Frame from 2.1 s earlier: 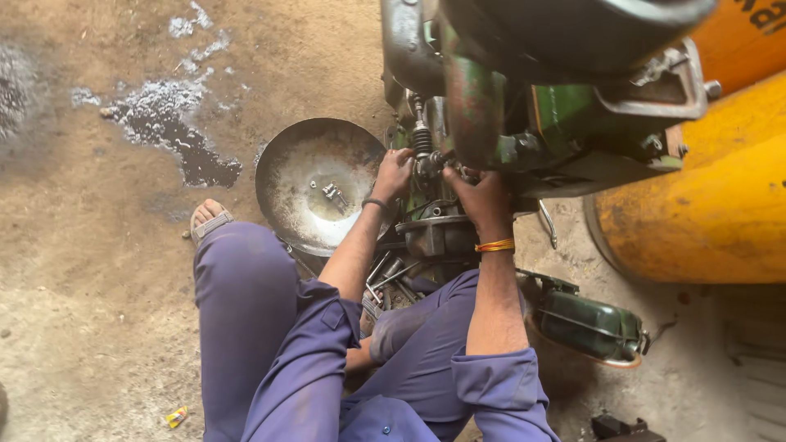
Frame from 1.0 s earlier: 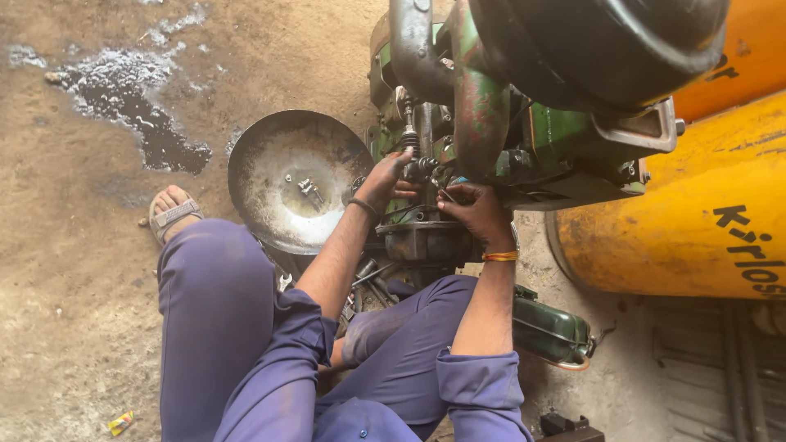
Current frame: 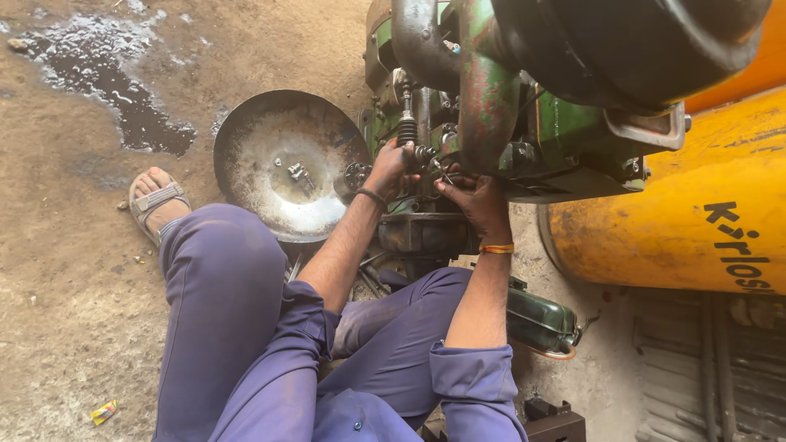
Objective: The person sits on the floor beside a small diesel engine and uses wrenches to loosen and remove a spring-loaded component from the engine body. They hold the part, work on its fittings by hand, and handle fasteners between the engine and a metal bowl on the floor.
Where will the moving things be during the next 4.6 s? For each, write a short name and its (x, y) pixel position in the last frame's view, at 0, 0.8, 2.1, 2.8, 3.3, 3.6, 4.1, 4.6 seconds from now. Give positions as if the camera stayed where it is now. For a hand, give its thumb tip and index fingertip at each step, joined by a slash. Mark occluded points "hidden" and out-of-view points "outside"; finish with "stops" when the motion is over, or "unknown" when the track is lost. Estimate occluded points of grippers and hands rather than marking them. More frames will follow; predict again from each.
spring-loaded rod assembly with flange: (408, 134) (410, 134) (421, 140) (425, 146) (429, 149) (430, 147) stops
left hand: (412, 142)/(414, 143) (412, 145)/(415, 142) (419, 87)/(426, 99) (424, 100)/(429, 107) (425, 101)/(431, 110) (423, 97)/(434, 107) stops
right hand: (441, 184)/(450, 167) (442, 185)/(448, 172) (444, 197)/(449, 187) (346, 258)/(352, 250) (357, 234)/(366, 232) (428, 202)/(436, 214) (434, 174)/(451, 167) (437, 156)/(446, 154)

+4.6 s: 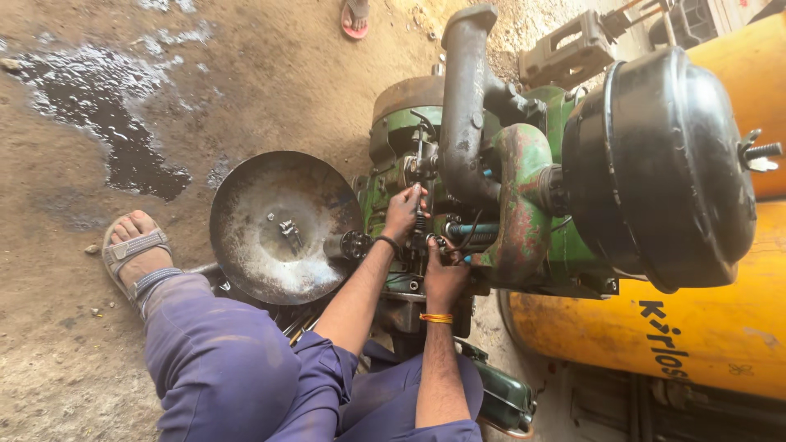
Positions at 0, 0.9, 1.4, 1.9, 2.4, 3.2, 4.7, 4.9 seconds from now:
spring-loaded rod assembly with flange: (421, 225) (404, 206) (392, 208) (426, 214) (429, 208) (418, 212) (421, 208) (417, 205)
left hand: (419, 183)/(428, 192) (411, 229)/(400, 200) (368, 196)/(376, 171) (434, 235)/(431, 227) (429, 225)/(429, 220) (423, 227)/(428, 207) (435, 228)/(438, 218) (430, 227)/(432, 213)
right hand: (432, 240)/(439, 238) (402, 203)/(411, 200) (407, 207)/(411, 211) (415, 227)/(424, 221) (424, 226)/(430, 224) (431, 229)/(429, 226) (443, 241)/(443, 235) (450, 237)/(444, 235)

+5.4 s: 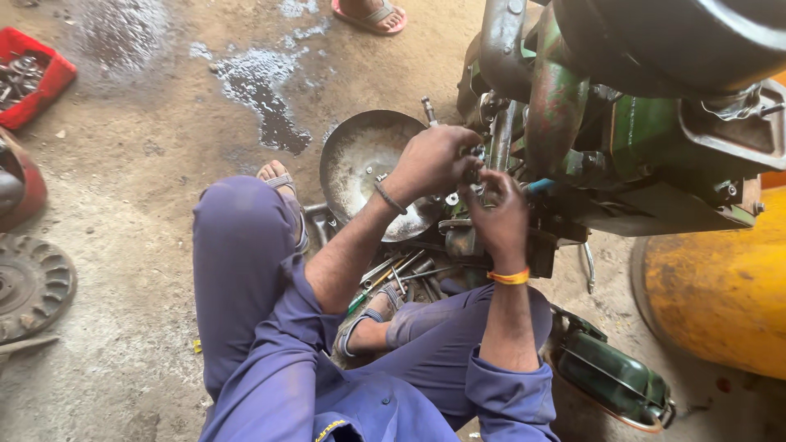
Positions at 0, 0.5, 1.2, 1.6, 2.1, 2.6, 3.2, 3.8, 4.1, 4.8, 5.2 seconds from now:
spring-loaded rod assembly with flange: (464, 153) (450, 163) (473, 150) (459, 153) (466, 147) (482, 148) (471, 181) (459, 168) (488, 186) (482, 194) (497, 209)
left hand: (475, 163)/(476, 144) (466, 176)/(465, 172) (432, 187)/(442, 167) (454, 109)/(425, 132) (486, 82)/(486, 107) (516, 104)/(505, 108) (521, 158)/(510, 153) (496, 220)/(509, 200) (497, 178)/(509, 168) (491, 156)/(473, 168) (499, 156)/(508, 153)
right hand: (465, 190)/(482, 175) (463, 172)/(449, 170) (501, 168)/(486, 158) (486, 169)/(470, 159) (475, 164)/(459, 152) (470, 172)/(486, 158) (443, 183)/(457, 165) (465, 181)/(467, 161) (513, 176)/(503, 156) (526, 184)/(490, 154) (478, 194)/(485, 181)

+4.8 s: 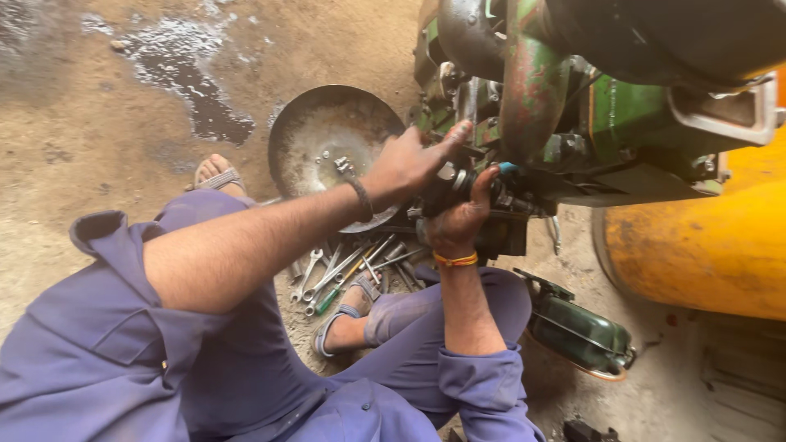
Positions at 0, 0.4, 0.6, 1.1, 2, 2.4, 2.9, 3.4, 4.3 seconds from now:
spring-loaded rod assembly with flange: (452, 182) (469, 196) (454, 189) (407, 119) (417, 135) (417, 140) (416, 147) (408, 160) (407, 162)
left hand: (458, 140)/(439, 152) (468, 144)/(477, 136) (476, 125)/(462, 149) (423, 38)/(434, 49) (451, 61)/(446, 91) (456, 69)/(436, 104) (459, 79)/(434, 105) (478, 112)/(439, 92) (437, 139)/(394, 152)
right hand: (499, 170)/(457, 137) (447, 179)/(452, 163) (432, 195)/(471, 153) (437, 164)/(443, 142) (433, 164)/(438, 149) (422, 168)/(431, 154) (422, 170)/(412, 170) (416, 186)/(399, 184) (423, 178)/(409, 180)

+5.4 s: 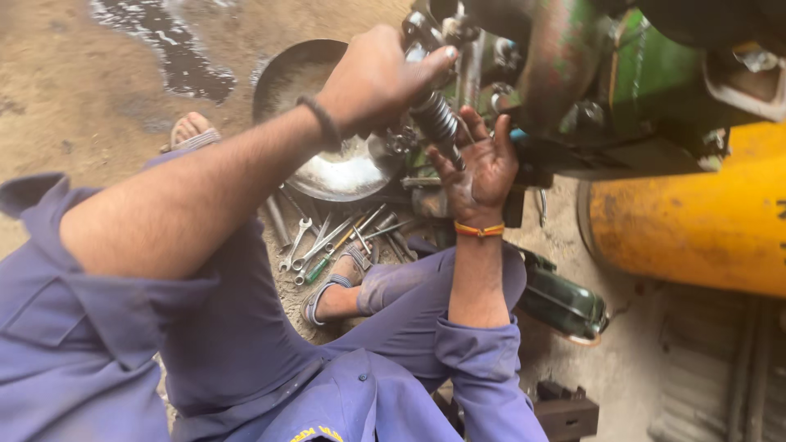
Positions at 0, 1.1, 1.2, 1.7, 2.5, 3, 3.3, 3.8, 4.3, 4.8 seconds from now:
spring-loaded rod assembly with flange: (431, 110) (437, 78) (434, 73) (430, 74) (417, 84) (418, 72) (415, 77) (416, 76) (419, 78) (414, 73)
left hand: (446, 52)/(416, 78) (419, 55)/(423, 73) (414, 55)/(417, 71) outside/(424, 31) (432, 9)/(400, 71) outside/(395, 60) (425, 7)/(404, 52) outside/(401, 62) (430, 1)/(405, 55) outside/(397, 56)
right hand: (508, 122)/(468, 113) (511, 128)/(475, 108) (486, 134)/(478, 108) (496, 119)/(471, 109) (472, 121)/(450, 118) (460, 133)/(456, 120) (470, 120)/(442, 142) (455, 136)/(450, 122) (462, 136)/(454, 116) (460, 130)/(458, 115)

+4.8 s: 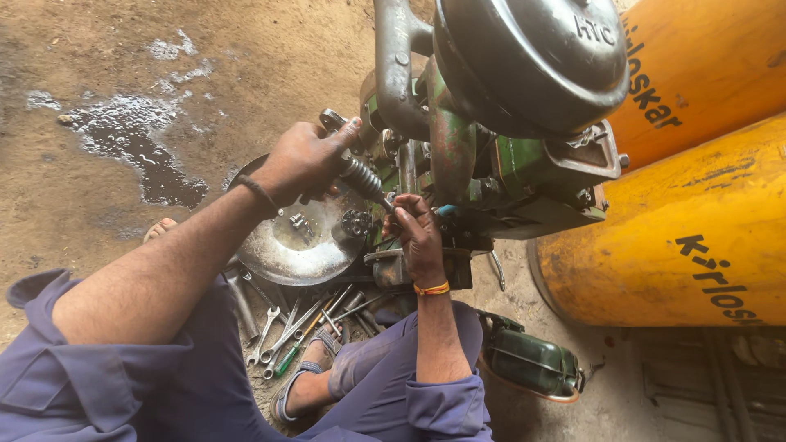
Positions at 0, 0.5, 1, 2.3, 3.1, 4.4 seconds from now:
left hand: (356, 123)/(340, 161) (353, 121)/(340, 156) (361, 135)/(347, 150) (370, 156)/(357, 150) (367, 153)/(355, 147) (364, 148)/(354, 150)

